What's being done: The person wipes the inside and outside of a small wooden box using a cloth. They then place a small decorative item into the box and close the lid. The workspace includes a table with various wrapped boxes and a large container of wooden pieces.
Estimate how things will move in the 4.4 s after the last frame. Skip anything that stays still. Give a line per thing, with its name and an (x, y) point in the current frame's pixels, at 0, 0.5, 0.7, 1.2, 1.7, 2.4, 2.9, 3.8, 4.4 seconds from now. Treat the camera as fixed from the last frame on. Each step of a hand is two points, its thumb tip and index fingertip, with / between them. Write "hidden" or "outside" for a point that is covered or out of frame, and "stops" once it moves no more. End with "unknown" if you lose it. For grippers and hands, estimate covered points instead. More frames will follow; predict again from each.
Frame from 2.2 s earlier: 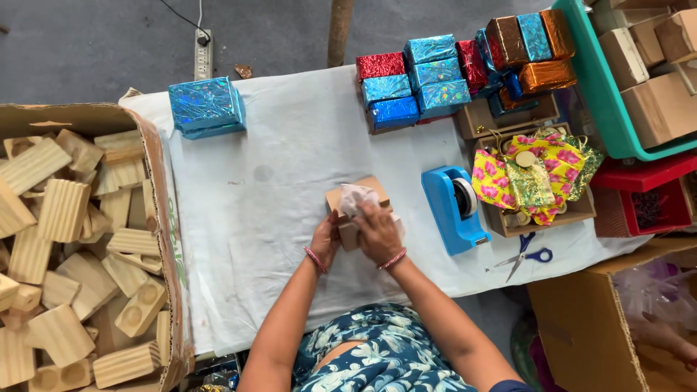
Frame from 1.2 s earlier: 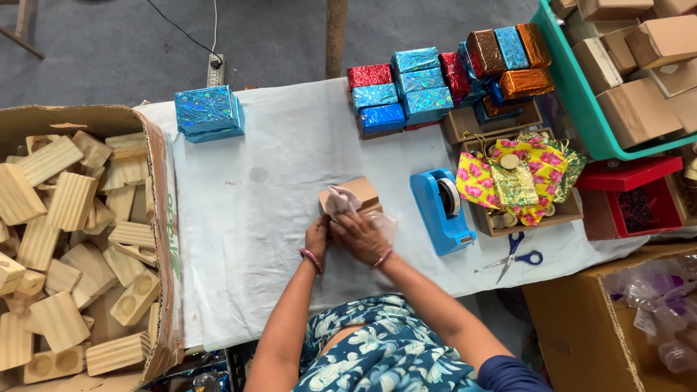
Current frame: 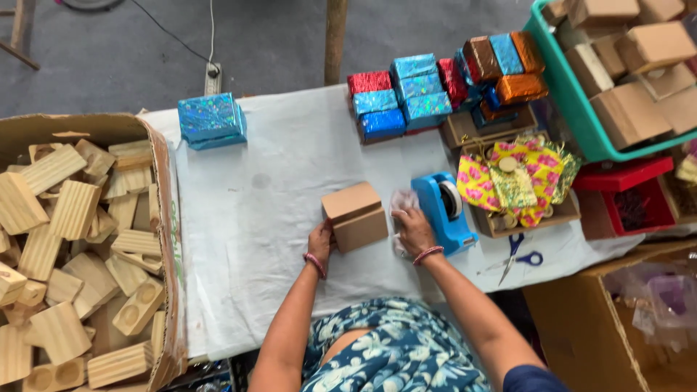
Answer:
small hinged wooden box: (354, 217) (349, 216) (352, 218) (383, 196) (349, 218) stops
pale pink wiping cloth: (403, 213) (353, 208) (362, 216) (394, 223) (383, 208) (349, 241) (348, 236) (331, 222) (329, 225)
left hand: (327, 219)/(336, 220) (328, 219)/(337, 219) (330, 217)/(340, 224) (374, 204)/(369, 200) (340, 253)/(347, 230) (343, 239)/(330, 207) (329, 245)/(330, 207) (352, 255)/(335, 216) (353, 254)/(334, 219)
right hand: (400, 221)/(394, 206) (345, 220)/(342, 204) (362, 202)/(363, 192) (395, 222)/(407, 206) (390, 213)/(390, 207) (354, 241)/(340, 230) (345, 228)/(338, 218) (334, 213)/(325, 197) (329, 224)/(314, 207)

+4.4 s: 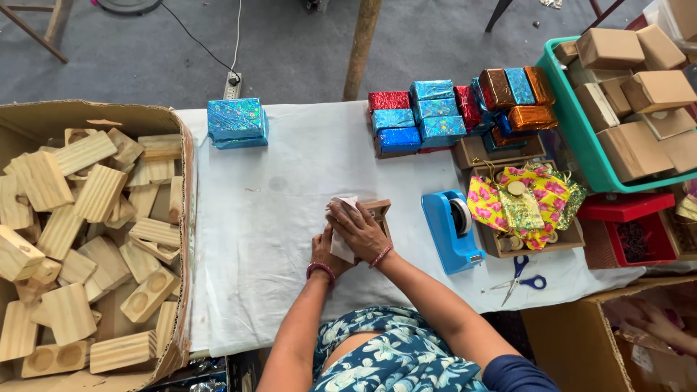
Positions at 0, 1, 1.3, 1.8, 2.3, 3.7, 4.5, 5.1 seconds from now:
small hinged wooden box: (365, 226) (361, 231) (363, 230) (364, 227) (363, 233) (353, 242) (360, 239) (357, 235)
pale pink wiping cloth: (343, 229) (380, 211) (391, 212) (404, 212) (369, 220) (374, 228) (379, 225) (385, 212)
right hand: (343, 228)/(330, 210) (374, 216)/(366, 200) (389, 212)/(391, 199) (404, 194)/(396, 194) (377, 219)/(371, 213) (336, 254)/(331, 236) (361, 255)/(354, 240) (340, 226)/(338, 218)

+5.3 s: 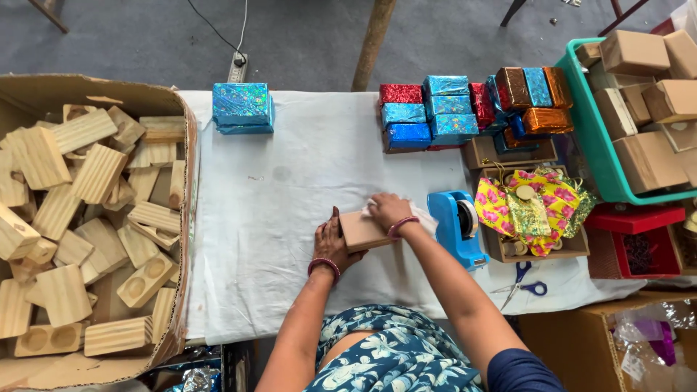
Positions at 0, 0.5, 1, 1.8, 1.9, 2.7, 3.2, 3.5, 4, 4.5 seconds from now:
pale pink wiping cloth: (414, 216) (396, 210) (386, 221) (406, 193) (399, 200) (391, 219) (385, 226) (433, 202) (418, 224) (419, 229)
left hand: (365, 254)/(344, 216) (364, 252)/(335, 210) (355, 244)/(349, 220) (364, 251)/(348, 213) (365, 252)/(345, 212) (364, 250)/(340, 210) (351, 238)/(341, 211) (366, 251)/(343, 212) stops
right hand: (368, 206)/(369, 198) (347, 213)/(348, 203) (349, 231)/(356, 209) (374, 204)/(375, 190) (376, 207)/(379, 194) (355, 226)/(352, 216) (355, 244)/(350, 233) (414, 199)/(407, 182) (408, 217)/(405, 209) (397, 221)/(395, 211)

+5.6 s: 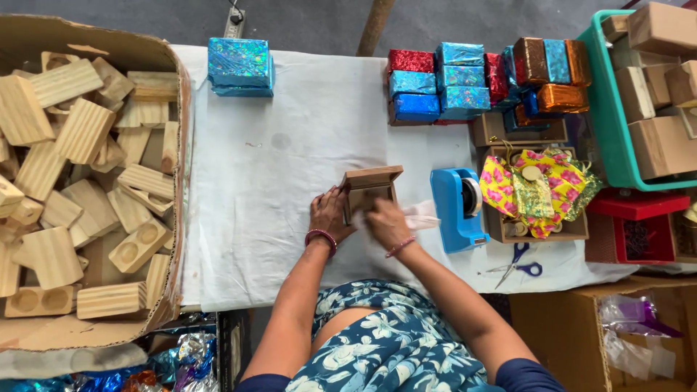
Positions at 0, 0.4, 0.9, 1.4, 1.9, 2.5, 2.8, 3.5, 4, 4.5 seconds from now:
pale pink wiping cloth: (401, 218) (385, 219) (390, 216) (425, 209) (399, 195) (400, 217) (394, 213) (392, 214) (397, 203) (414, 213)
right hand: (369, 220)/(369, 219) (350, 226)/(348, 213) (348, 226)/(350, 223) (388, 198)/(388, 189) (366, 211)/(369, 211) (360, 220)/(355, 218) (364, 215)/(360, 205) (355, 219)/(359, 217) (364, 204)/(365, 195) (393, 197)/(397, 192)

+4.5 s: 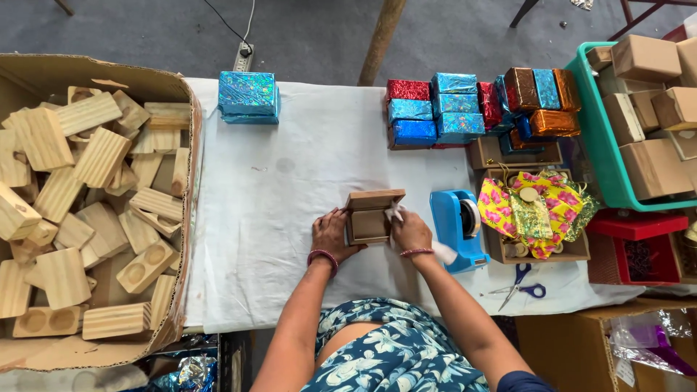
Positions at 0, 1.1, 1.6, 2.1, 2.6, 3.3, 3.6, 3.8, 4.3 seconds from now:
small hinged wooden box: (372, 217) (374, 219) (372, 216) (372, 214) (380, 235) (386, 229) (385, 218) (365, 227) (366, 219)
pale pink wiping cloth: (416, 233) (399, 238) (410, 229) (411, 229) (410, 198) (435, 176) (379, 211) (392, 198) (396, 215)
left hand: (364, 249)/(346, 210) (364, 250)/(347, 210) (365, 249)/(346, 210) (379, 247)/(369, 234) (368, 211)/(385, 211) (373, 215)/(388, 213) (362, 204)/(383, 197) (386, 220)/(390, 215) (387, 212)/(386, 201)
right hand: (395, 218)/(399, 212) (396, 249)/(394, 241) (391, 235)/(398, 217) (409, 240)/(405, 234) (387, 199)/(386, 186) (412, 189)/(428, 173) (372, 230)/(368, 214) (396, 197)/(406, 183) (402, 215)/(391, 201)

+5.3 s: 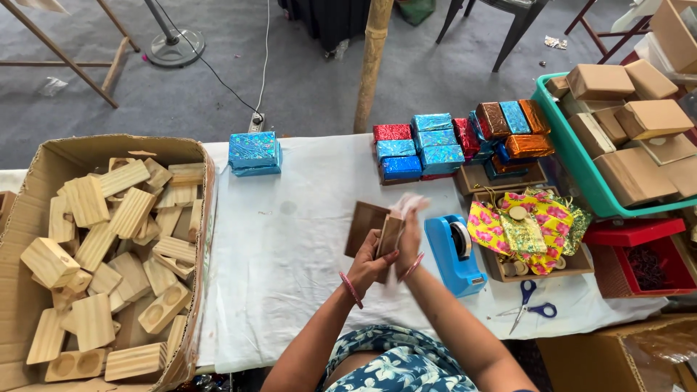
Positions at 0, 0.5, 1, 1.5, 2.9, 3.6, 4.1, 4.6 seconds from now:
small hinged wooden box: (374, 231) (377, 227) (355, 234) (363, 236) (388, 262) (374, 226) (364, 242) (361, 225)
pale pink wiping cloth: (405, 213) (391, 217) (369, 209) (392, 197) (401, 209) (364, 233) (383, 221) (368, 226)
left hand: (396, 252)/(392, 240) (351, 226)/(361, 210) (355, 242)/(358, 230) (349, 241)/(359, 234) (364, 241)/(385, 241) (362, 237)/(376, 228) (361, 240)/(367, 236) (348, 234)/(351, 224)
right hand: (416, 211)/(403, 205) (402, 210)/(382, 214) (362, 217)/(366, 197) (376, 204)/(383, 181) (435, 183)/(413, 188) (367, 236)/(360, 221) (386, 226)/(390, 211) (358, 245)/(359, 225)

